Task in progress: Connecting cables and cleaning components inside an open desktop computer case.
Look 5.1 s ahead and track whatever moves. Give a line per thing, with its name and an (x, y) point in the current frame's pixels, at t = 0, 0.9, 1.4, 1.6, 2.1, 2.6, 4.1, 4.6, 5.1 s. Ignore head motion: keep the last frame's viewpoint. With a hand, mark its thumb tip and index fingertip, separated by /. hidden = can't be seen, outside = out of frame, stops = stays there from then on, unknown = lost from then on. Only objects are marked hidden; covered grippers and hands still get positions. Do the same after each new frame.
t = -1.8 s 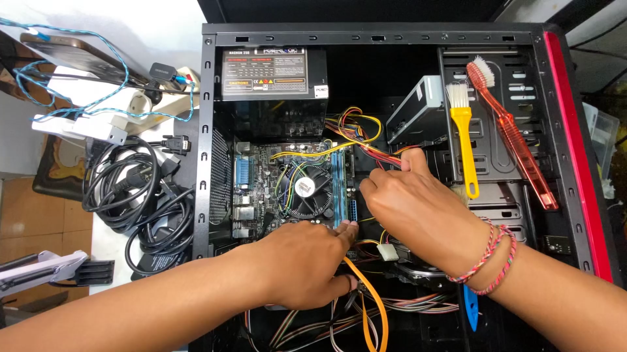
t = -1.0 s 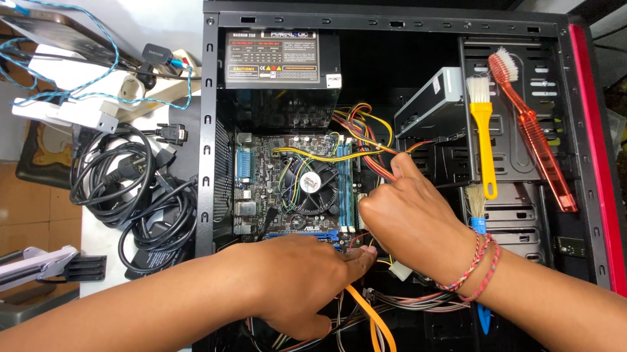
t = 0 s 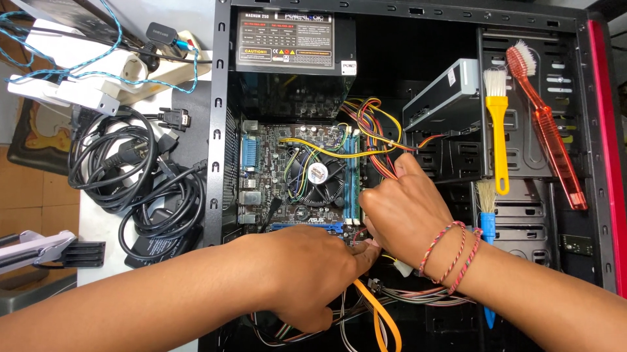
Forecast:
orange SATA cable: (380, 311) (380, 311) (380, 311) (380, 311) (380, 311) (399, 297) (418, 305) (411, 270) (417, 261)
multicolored power cable bundle: (382, 164) (384, 161) (387, 166) (391, 164) (389, 165) (396, 163) (424, 230) (425, 237) (439, 263)
left hand: (317, 315)/(368, 241) (317, 315)/(370, 239) (315, 309)/(363, 241) (313, 305)/(368, 233) (320, 307)/(365, 239) (360, 292)/(380, 254) (387, 282)/(399, 241) (388, 212)/(394, 190) (397, 207)/(367, 176)
right hand: (374, 215)/(381, 215) (376, 221)/(380, 216) (372, 220)/(391, 227) (375, 224)/(386, 221) (375, 218)/(382, 215) (374, 216)/(377, 203) (438, 235)/(439, 213) (429, 235)/(432, 218) (421, 248)/(419, 230)

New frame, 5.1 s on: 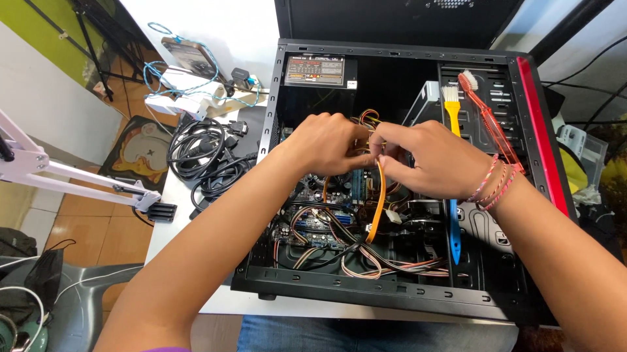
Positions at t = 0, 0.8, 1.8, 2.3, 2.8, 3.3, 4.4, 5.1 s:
red toothbrush: (489, 117) (489, 117) (489, 117) (489, 117) (489, 117) (489, 117) (491, 86) (463, 125)
orange SATA cable: (382, 181) (387, 163) (387, 172) (388, 151) (334, 175) (333, 182) (309, 205) (306, 202)
left hand: (375, 163)/(357, 150) (364, 165)/(336, 164) (308, 201)/(309, 192) (329, 160)/(330, 146) (366, 117)/(351, 110) (391, 115)/(384, 98) (401, 136)/(397, 141) (403, 133)/(402, 147)
right hand: (380, 163)/(379, 154) (395, 170)/(393, 158) (387, 184)/(388, 175) (388, 172)/(381, 140) (398, 134)/(392, 116) (401, 131)/(408, 126) (484, 89)/(478, 85) (444, 135)/(449, 129)

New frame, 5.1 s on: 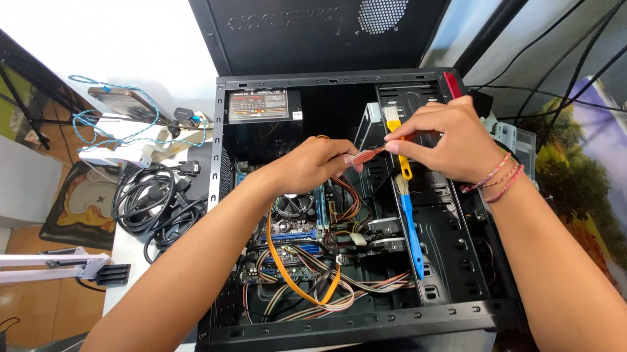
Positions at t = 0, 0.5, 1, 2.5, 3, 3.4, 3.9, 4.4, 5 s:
red toothbrush: (407, 139) (410, 140) (406, 137) (405, 139) (432, 119) (433, 119) (427, 122) stops
left hand: (353, 155)/(356, 168) (350, 155)/(354, 162) (350, 157)/(355, 166) (340, 157)/(347, 162) (347, 158)/(350, 165) (359, 166)/(352, 169) (355, 166)/(345, 169) (356, 164)/(349, 173) (352, 169)/(347, 173)
right hand: (390, 152)/(394, 145) (391, 156)/(396, 146) (388, 153)/(393, 144) (383, 149)/(388, 141) (410, 123)/(417, 117) (410, 125)/(415, 119) (408, 128)/(411, 121) stops

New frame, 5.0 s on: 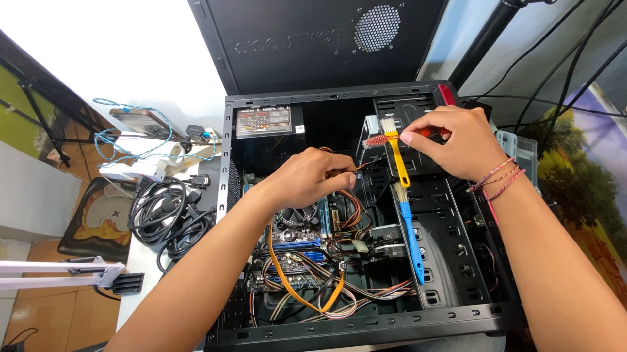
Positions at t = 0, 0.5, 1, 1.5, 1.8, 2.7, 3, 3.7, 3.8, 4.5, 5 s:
red toothbrush: (419, 134) (413, 140) (410, 144) (403, 147) (405, 144) (406, 142) (411, 141) (406, 145) (411, 141) (417, 137) (424, 121)
orange SATA cable: (272, 252) (272, 248) (277, 244) (284, 249) (284, 250) (279, 253) (281, 251) (283, 252) (282, 251) (279, 250) (280, 241)
left hand: (352, 178)/(348, 182) (349, 168)/(350, 172) (347, 169)/(348, 175) (348, 169)/(349, 177) (353, 168)/(347, 173) (351, 162)/(348, 164) (349, 160)/(346, 170) (349, 164)/(347, 175) (347, 161)/(346, 173) (348, 158)/(350, 167) (338, 152)/(347, 153)
right hand: (406, 139)/(408, 132) (400, 146)/(399, 140) (400, 154)/(403, 144) (389, 157)/(395, 147) (392, 148)/(396, 139) (392, 148)/(395, 139) (399, 153)/(405, 139) (388, 160)/(395, 148) (394, 151)/(399, 138) (402, 145)/(408, 133) (414, 122)/(415, 122)

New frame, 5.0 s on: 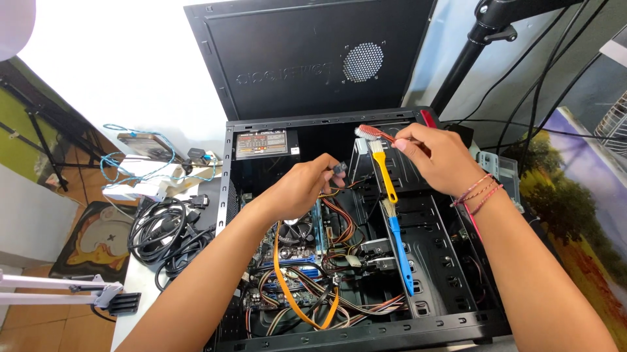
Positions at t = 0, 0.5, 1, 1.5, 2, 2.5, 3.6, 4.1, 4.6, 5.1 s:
red toothbrush: (408, 143) (399, 148) (398, 153) (387, 162) (387, 164) (383, 163) (386, 160) stops
orange SATA cable: (276, 256) (278, 262) (281, 253) (280, 248) (278, 248) (280, 249) (280, 242) (282, 240) (278, 246) (280, 260)
left hand: (330, 172)/(339, 172) (352, 188)/(346, 171) (348, 184)/(350, 171) (349, 191)/(354, 177) (351, 192)/(355, 177) (352, 184)/(361, 175) (355, 183)/(352, 164) (352, 181)/(357, 166) (353, 187)/(352, 173) (353, 193)/(349, 178)
right hand: (399, 144)/(399, 143) (396, 149)/(385, 141) (385, 159)/(386, 156) (372, 176)/(377, 169) (373, 178)/(376, 170) (373, 180)/(374, 168) (377, 175)/(377, 163) (382, 180)/(381, 165) (376, 175)/(378, 165) (370, 179)/(375, 169)

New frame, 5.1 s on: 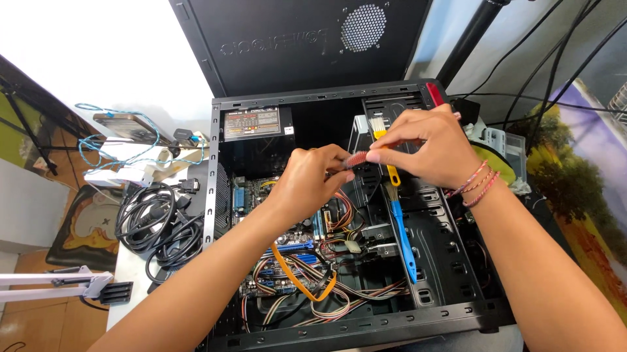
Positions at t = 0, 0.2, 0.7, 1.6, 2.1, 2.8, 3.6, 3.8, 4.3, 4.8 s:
red toothbrush: (397, 145) (397, 144) (399, 144) (391, 155) (419, 130) (397, 116) stops
yellow paintbrush: (386, 150) (386, 150) (386, 150) (386, 150) (386, 150) (384, 141) (381, 137) (376, 144) stops
orange SATA cable: (276, 249) (275, 248) (273, 256) (275, 248) (271, 239) stops
left hand: (353, 176)/(349, 160) (351, 173)/(346, 160) (351, 175)/(344, 159) (346, 169)/(338, 141) (346, 162)/(341, 146) (342, 155)/(349, 145) (342, 162)/(340, 144) (343, 164)/(343, 147) (343, 164)/(347, 149) (343, 165)/(344, 154)
right hand: (372, 161)/(377, 150) (374, 159)/(379, 148) (377, 155)/(386, 146) (371, 157)/(383, 157) (418, 132)/(418, 125) (388, 156)/(401, 149) (386, 139)/(383, 131) (384, 147)/(378, 137) (382, 144)/(381, 138) (372, 147)/(374, 142)

